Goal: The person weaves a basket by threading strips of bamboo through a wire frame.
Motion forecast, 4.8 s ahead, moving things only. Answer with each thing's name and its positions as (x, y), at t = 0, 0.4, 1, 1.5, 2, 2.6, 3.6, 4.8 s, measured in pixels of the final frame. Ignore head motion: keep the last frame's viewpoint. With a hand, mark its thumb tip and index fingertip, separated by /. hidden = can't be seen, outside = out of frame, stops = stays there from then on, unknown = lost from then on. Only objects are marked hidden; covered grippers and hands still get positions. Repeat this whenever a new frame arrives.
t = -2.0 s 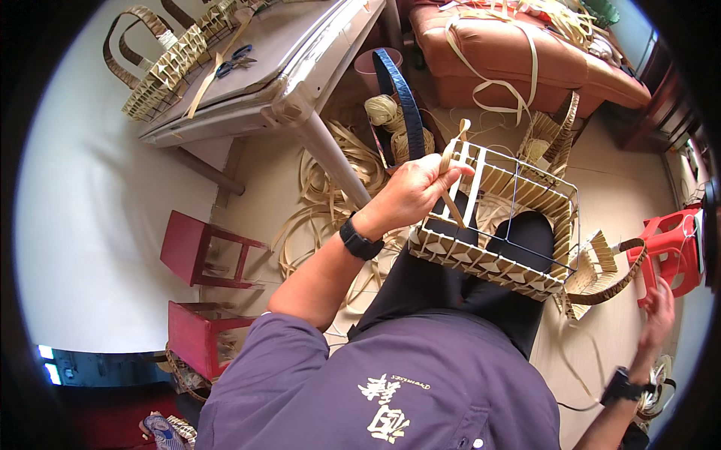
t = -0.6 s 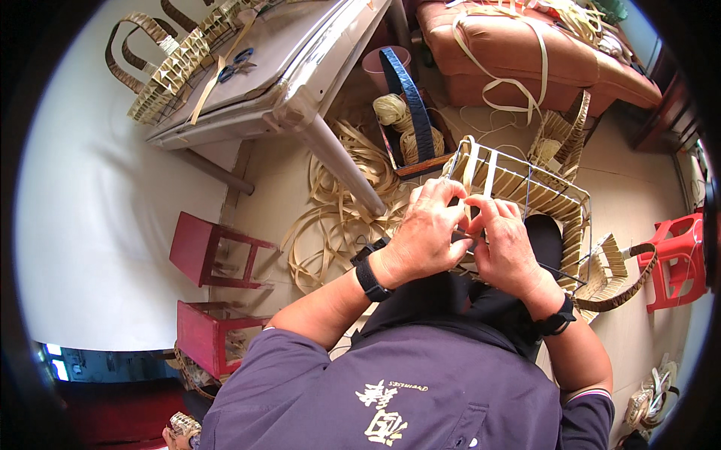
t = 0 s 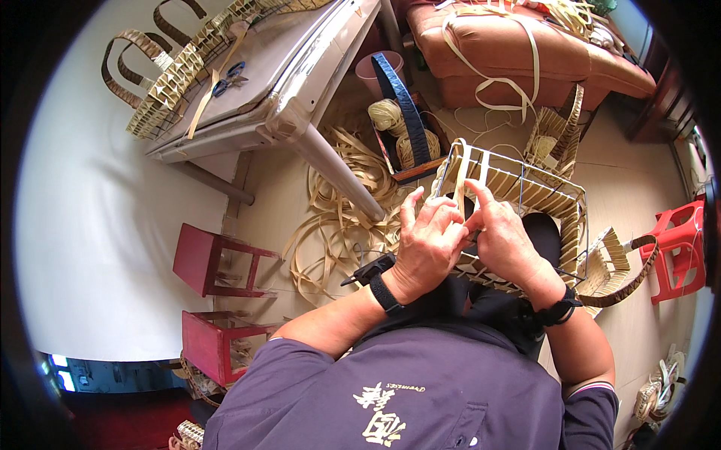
long bamboo weaving strip: (460, 191) (460, 196) (465, 229) (466, 246) (488, 277) (535, 278) (505, 291) (523, 243)
left hand: (475, 248)/(473, 242) (474, 250)/(468, 247) (473, 249)/(469, 245) (465, 251)/(471, 234) (474, 252)/(479, 244) (474, 248)/(478, 248) (470, 247)/(470, 246) (477, 249)/(486, 236)
right hand: (489, 243)/(476, 189) (490, 244)/(476, 193) (477, 274)/(482, 227) (475, 251)/(473, 268) (504, 334)/(514, 326) (593, 357)/(594, 349) (569, 343)/(570, 345) (528, 217)/(515, 204)

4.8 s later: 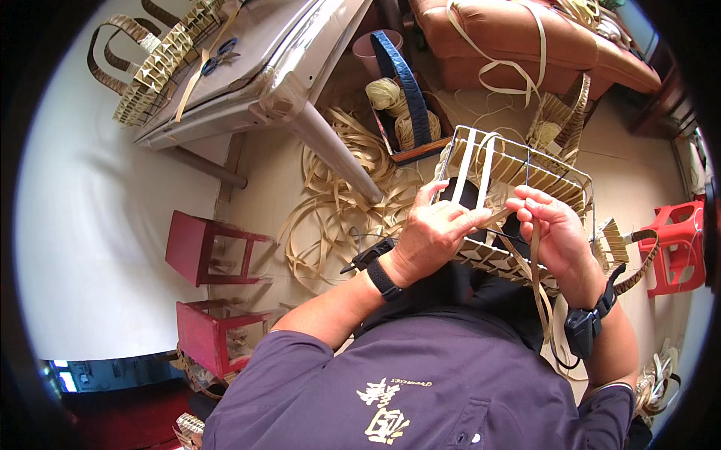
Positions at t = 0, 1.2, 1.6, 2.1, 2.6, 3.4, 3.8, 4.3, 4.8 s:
long bamboo weaving strip: (532, 231) (528, 226) (484, 267) (527, 289) (518, 298) (493, 270) (503, 295) (493, 272) (503, 285)
left hand: (484, 235)/(495, 222) (485, 237)/(483, 234) (479, 244)/(488, 235) (481, 242)/(490, 238) (479, 240)/(488, 237) (477, 238)/(487, 236) (483, 242)/(493, 239) (476, 237)/(486, 234) (476, 239)/(486, 237)
right hand: (538, 204)/(524, 190) (491, 283)/(484, 229) (493, 297)/(486, 313) (564, 393)/(570, 382) (570, 415)/(567, 406) (504, 290)/(503, 300) (552, 383)/(554, 384) (498, 303)/(481, 279) (593, 334)/(579, 343)

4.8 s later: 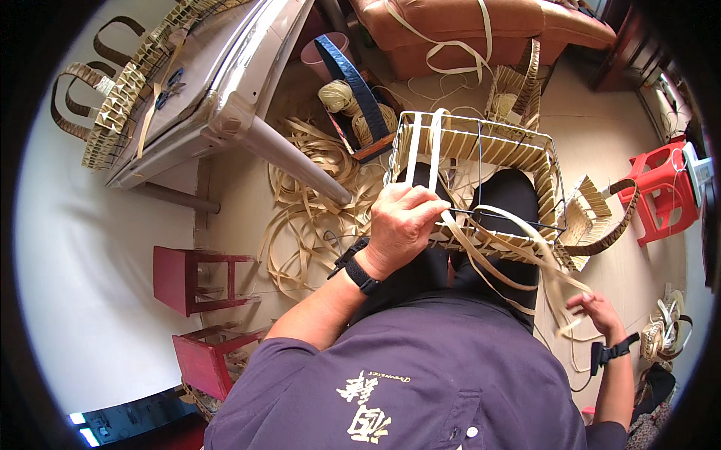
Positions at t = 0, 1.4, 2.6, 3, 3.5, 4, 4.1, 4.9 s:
long bamboo weaving strip: (484, 264) (509, 263) (465, 247) (474, 253) (488, 258) (479, 255) (469, 249) (474, 251)
left hand: (444, 222)/(453, 218) (459, 227)/(468, 221) (447, 227)/(457, 220) stops
right hand: (590, 299)/(578, 310) (588, 348)/(593, 349) (487, 269)/(483, 265) (493, 272)/(486, 264) (545, 304)/(548, 304) (514, 266)/(509, 271) (482, 247)/(476, 262) (502, 272)/(495, 266)

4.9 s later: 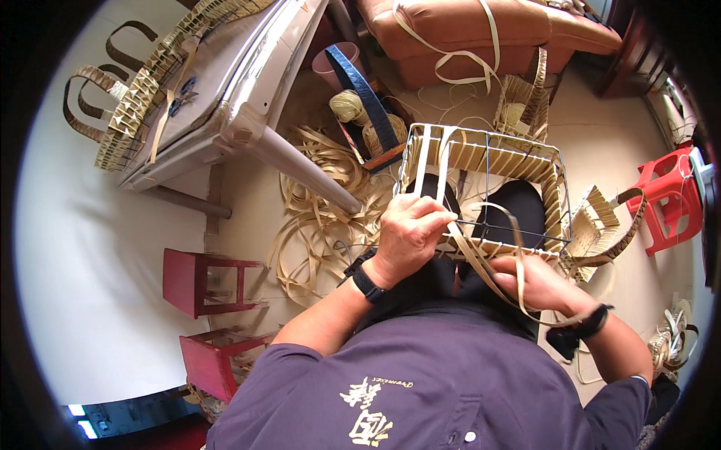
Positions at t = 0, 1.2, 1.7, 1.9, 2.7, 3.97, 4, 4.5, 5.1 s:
long bamboo weaving strip: (475, 262) (468, 261) (474, 260) (474, 261) (501, 278) (479, 272) (478, 272) (494, 275) (498, 271)
right hand: (504, 282)/(497, 276) (479, 282)/(474, 275) (503, 264)/(507, 259) (501, 264)/(503, 259) (606, 350)/(606, 350) (521, 284)/(531, 298) (531, 293)/(543, 305) (568, 320)/(563, 301) (582, 314)/(583, 317)

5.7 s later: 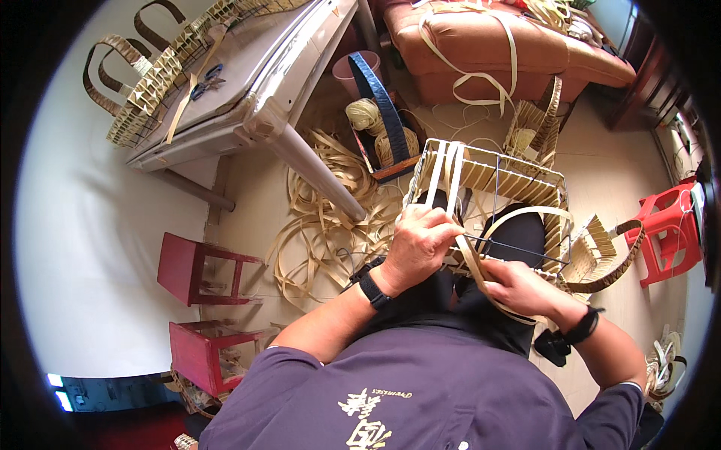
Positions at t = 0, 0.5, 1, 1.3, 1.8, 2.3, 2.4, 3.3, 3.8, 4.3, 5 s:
long bamboo weaving strip: (473, 265) (505, 289) (479, 272) (478, 277) (489, 284) (478, 280) (486, 287) (478, 290) (485, 283) stops
right hand: (489, 287)/(480, 277) (591, 368)/(592, 372) (499, 295)/(502, 290) (516, 310)/(518, 310) (564, 323)/(559, 319) (532, 311)/(535, 311) (561, 324)/(564, 327) (578, 347)/(576, 350) (526, 312)/(521, 288) (588, 362)/(589, 365) (527, 347)/(522, 360)

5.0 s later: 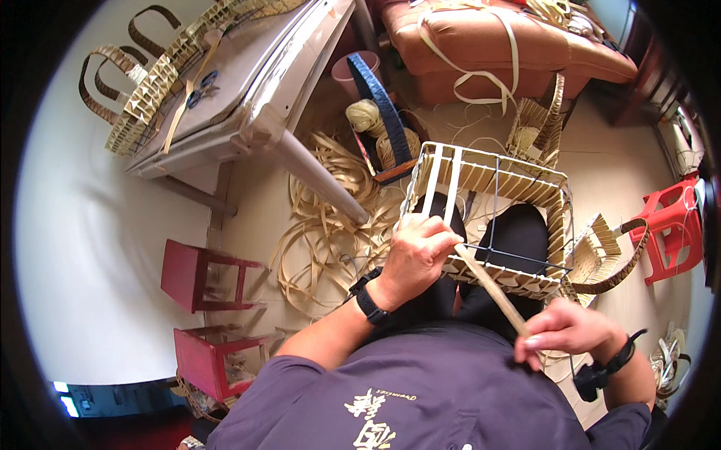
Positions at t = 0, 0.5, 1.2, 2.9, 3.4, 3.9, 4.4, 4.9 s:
long bamboo weaving strip: (493, 292) (525, 191) (510, 224) (560, 280) (495, 249) (504, 249) (491, 230) (489, 231)
left hand: (458, 257)/(465, 252) (466, 258)/(481, 251) (470, 258)/(469, 255) (481, 256)/(475, 255) (485, 254)/(479, 253) (479, 261)/(480, 252) stops
right hand: (532, 354)/(527, 366) (592, 131)/(581, 130) (581, 182)/(566, 186) unknown

